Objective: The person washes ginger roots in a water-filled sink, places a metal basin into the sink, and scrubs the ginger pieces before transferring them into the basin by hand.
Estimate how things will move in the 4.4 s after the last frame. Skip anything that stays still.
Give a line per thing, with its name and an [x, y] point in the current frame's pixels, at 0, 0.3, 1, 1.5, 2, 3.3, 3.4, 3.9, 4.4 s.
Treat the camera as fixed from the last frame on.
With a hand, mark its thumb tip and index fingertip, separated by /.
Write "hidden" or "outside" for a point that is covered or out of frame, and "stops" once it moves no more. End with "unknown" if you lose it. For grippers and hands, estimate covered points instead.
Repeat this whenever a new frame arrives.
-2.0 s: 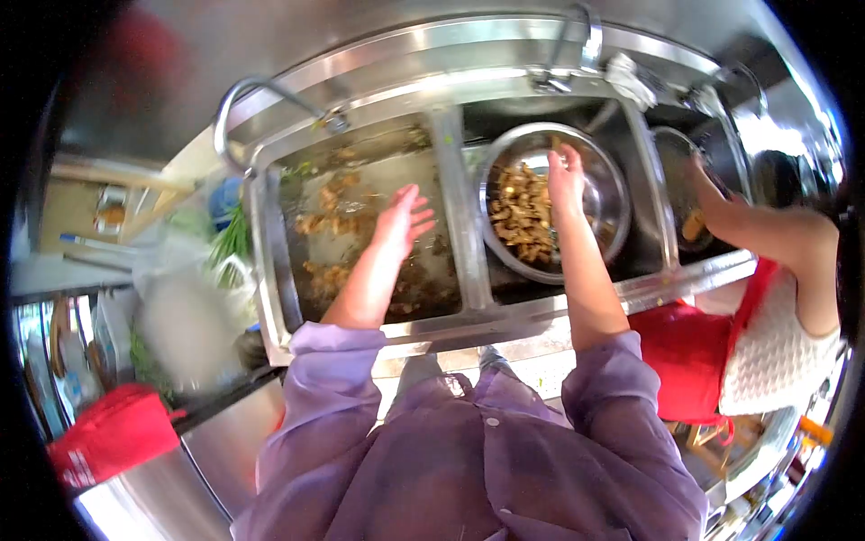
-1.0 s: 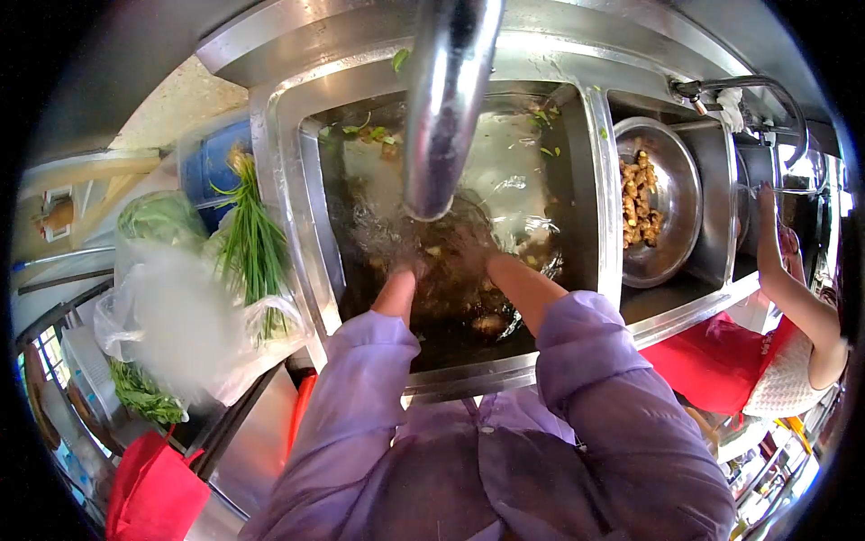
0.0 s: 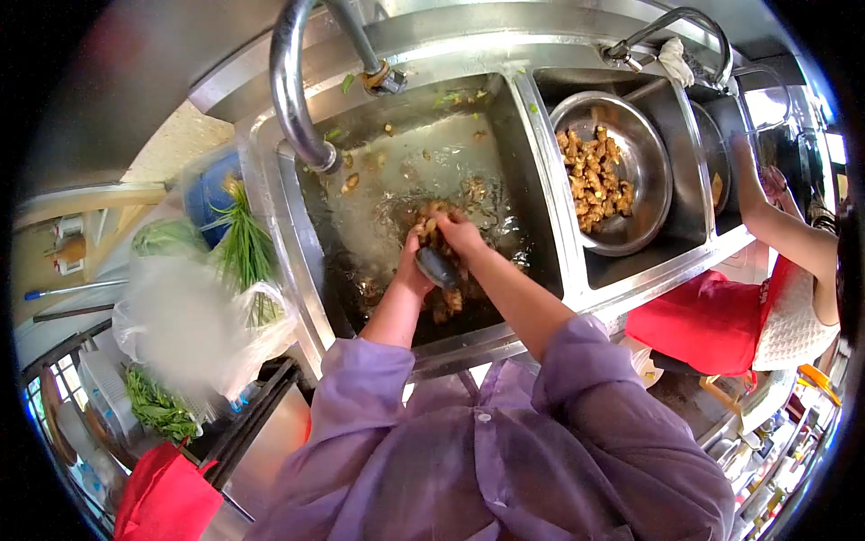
handful of ginger pieces: [434, 230] [447, 241] [454, 228] [653, 188] [620, 187] hidden hidden hidden hidden
round dark drain stopper: [437, 266] [451, 282] hidden hidden hidden hidden hidden hidden [380, 184]
left hand: [417, 224]/[440, 221] [437, 246]/[434, 232] [437, 208]/[438, 206] [645, 181]/[620, 157] [602, 195]/[593, 176] [405, 232]/[421, 226] [405, 237]/[421, 231] [405, 223]/[398, 221] [423, 253]/[423, 260]
right hand: [430, 217]/[437, 220] [443, 216]/[439, 223] [453, 208]/[453, 207] [654, 176]/[640, 169] [618, 145]/[624, 130] [403, 239]/[413, 221] [407, 237]/[420, 225] [438, 206]/[439, 184] [440, 251]/[447, 242]

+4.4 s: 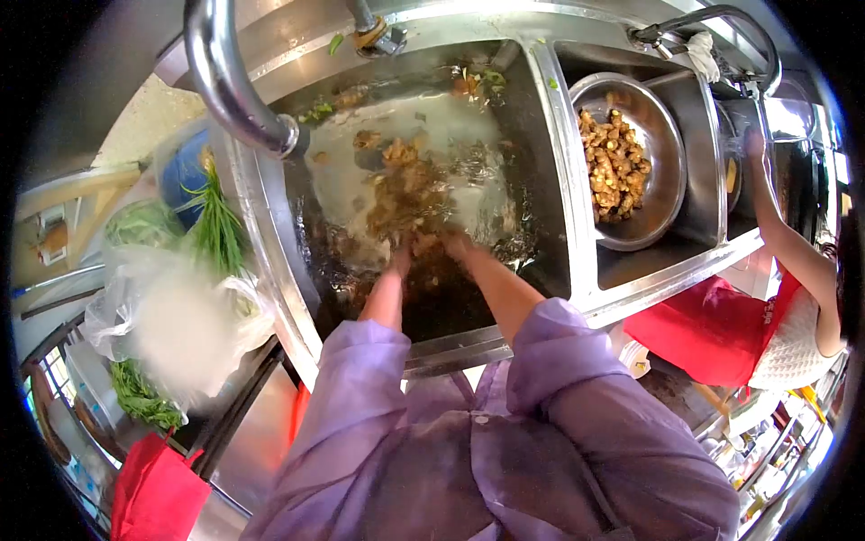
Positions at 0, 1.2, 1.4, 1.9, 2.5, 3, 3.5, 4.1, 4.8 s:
handful of ginger pieces: [426, 246] [642, 201] [655, 195] hidden hidden hidden hidden hidden hidden
handful of ginger pieces: hidden hidden hidden hidden hidden [410, 233] [427, 213] [632, 201] hidden
left hand: [416, 236]/[415, 243] [654, 181]/[653, 170] [663, 182]/[656, 168] [367, 192]/[362, 187] [366, 164]/[354, 157] [397, 228]/[394, 232] [403, 212]/[426, 208] [650, 183]/[630, 181] [373, 183]/[353, 162]
right hand: [434, 233]/[442, 222] [660, 172]/[638, 162] [670, 171]/[650, 167] [541, 118]/[542, 101] [392, 152]/[392, 137] [421, 215]/[427, 202] [402, 215]/[416, 202] [643, 174]/[631, 163] [393, 172]/[386, 150]

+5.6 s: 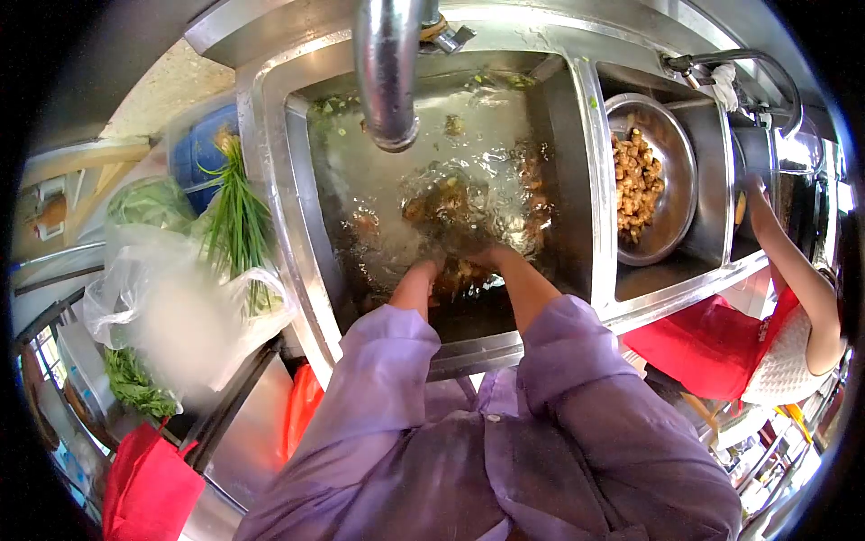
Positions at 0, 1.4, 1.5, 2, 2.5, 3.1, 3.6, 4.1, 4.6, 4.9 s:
handful of ginger pieces: hidden hidden [459, 263] [461, 257] [686, 233] hidden hidden hidden hidden hidden
handful of ginger pieces: hidden hidden hidden hidden hidden hidden hidden [472, 270] [481, 259] [563, 224]
left hand: [440, 256]/[445, 259] [441, 252]/[431, 254] [445, 244]/[448, 252] [449, 232]/[472, 233] [707, 225]/[673, 196] [423, 185]/[404, 178] [449, 204]/[439, 187] [468, 267]/[458, 268] [474, 235]/[487, 238] [565, 226]/[566, 214]
right hand: [461, 258]/[473, 249] [482, 241]/[487, 232] [470, 247]/[475, 246] [468, 224]/[466, 221] [711, 212]/[695, 196] [490, 157]/[489, 128] [444, 207]/[441, 185] [486, 255]/[482, 242] [465, 228]/[462, 229] [581, 221]/[562, 209]

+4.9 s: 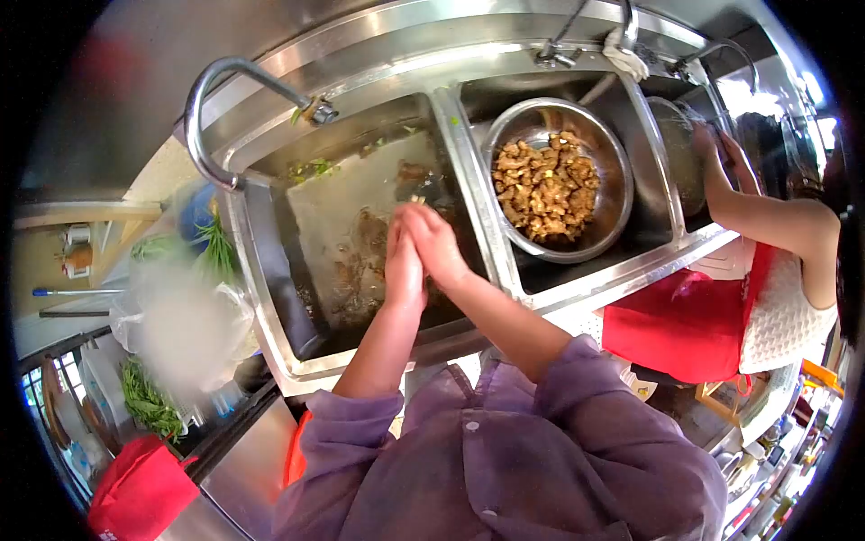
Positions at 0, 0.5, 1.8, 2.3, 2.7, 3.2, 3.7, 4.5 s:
handful of ginger pieces: [414, 223] [557, 194] hidden hidden hidden hidden hidden hidden
handful of ginger pieces: hidden hidden [375, 292] [429, 211] [547, 181] hidden hidden hidden
handful of ginger pieces: hidden hidden hidden hidden hidden hidden [371, 248] [410, 187]
left hand: [409, 223]/[421, 215] [550, 205]/[547, 192] [362, 272]/[379, 276] [424, 200]/[439, 197] [533, 214]/[517, 194] [334, 234]/[320, 216] [366, 256]/[357, 238] [400, 193]/[414, 179]
right hand: [416, 214]/[407, 211] [563, 147]/[565, 138] [361, 265]/[362, 280] [444, 202]/[430, 190] [549, 148]/[566, 135] [375, 219]/[377, 203] [373, 258]/[372, 231] [420, 200]/[424, 178]

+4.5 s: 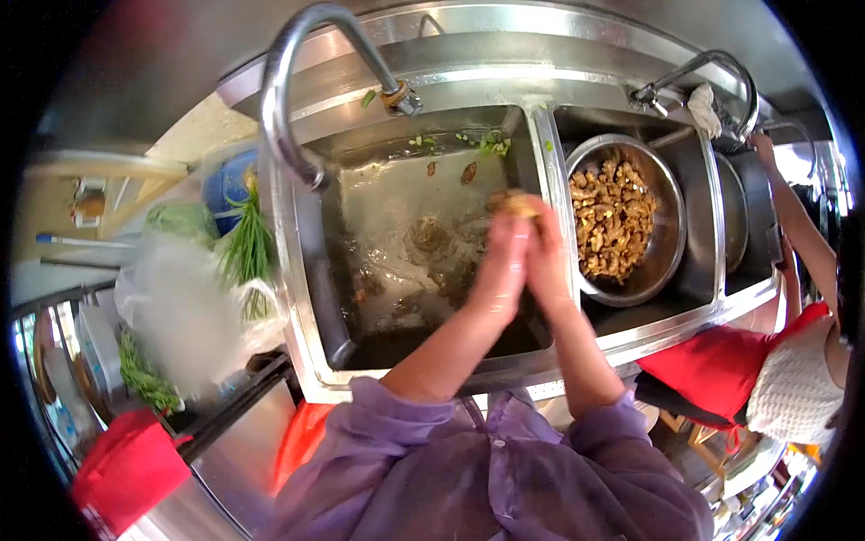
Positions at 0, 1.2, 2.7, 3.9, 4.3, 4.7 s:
handful of ginger pieces: hidden [447, 305] [632, 236] hidden hidden hidden
handful of ginger pieces: hidden hidden hidden [434, 264] [429, 293] [633, 222]
left hand: [521, 219]/[526, 203] [427, 299]/[421, 304] [651, 206]/[634, 209] [430, 266]/[426, 268] [424, 270]/[432, 281] [634, 228]/[624, 207]
right hand: [523, 225]/[530, 203] [460, 276]/[469, 284] [653, 208]/[629, 204] [433, 273]/[437, 258] [428, 276]/[433, 275] [637, 232]/[633, 214]

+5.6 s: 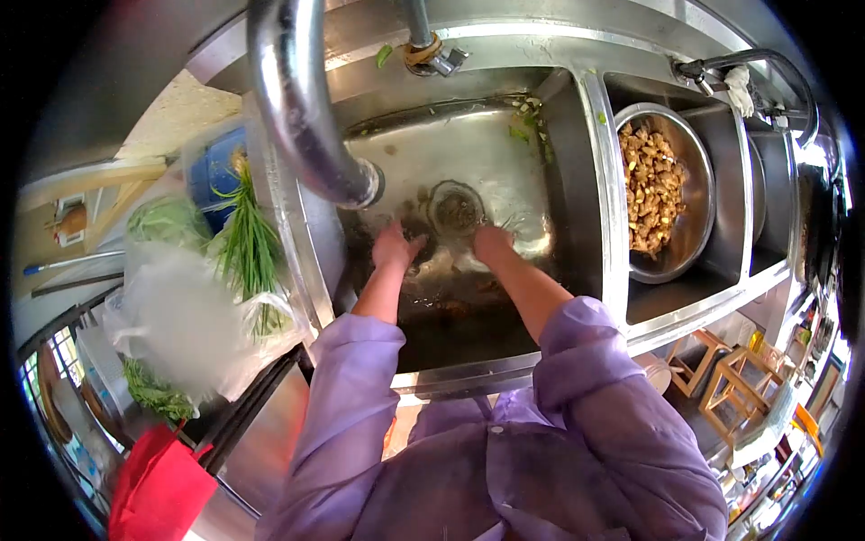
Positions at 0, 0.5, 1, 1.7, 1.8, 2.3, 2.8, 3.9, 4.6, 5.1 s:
handful of ginger pieces: hidden [418, 313] [511, 270] [715, 242] [715, 238] hidden hidden hidden hidden hidden
handful of ginger pieces: hidden hidden hidden hidden hidden hidden hidden [426, 264] [629, 284] [707, 251]
round dark drain stopper: [418, 246] [431, 269] [444, 292] [444, 292] [444, 292] [444, 292] hidden hidden hidden hidden
left hand: [416, 240]/[399, 220] [410, 267]/[402, 260] [420, 325]/[417, 320] [697, 245]/[684, 218] [691, 243]/[678, 215] [527, 267]/[522, 261] [425, 289]/[416, 280] [421, 252]/[430, 251] [599, 228]/[625, 243] [710, 232]/[693, 230]
right hand: [479, 247]/[482, 244] [409, 327]/[417, 316] [521, 234]/[492, 267] [737, 230]/[713, 221] [735, 229]/[711, 220] [687, 201]/[683, 187] [481, 248]/[486, 240] [438, 221]/[437, 206] [673, 243]/[619, 242] [745, 238]/[727, 216]

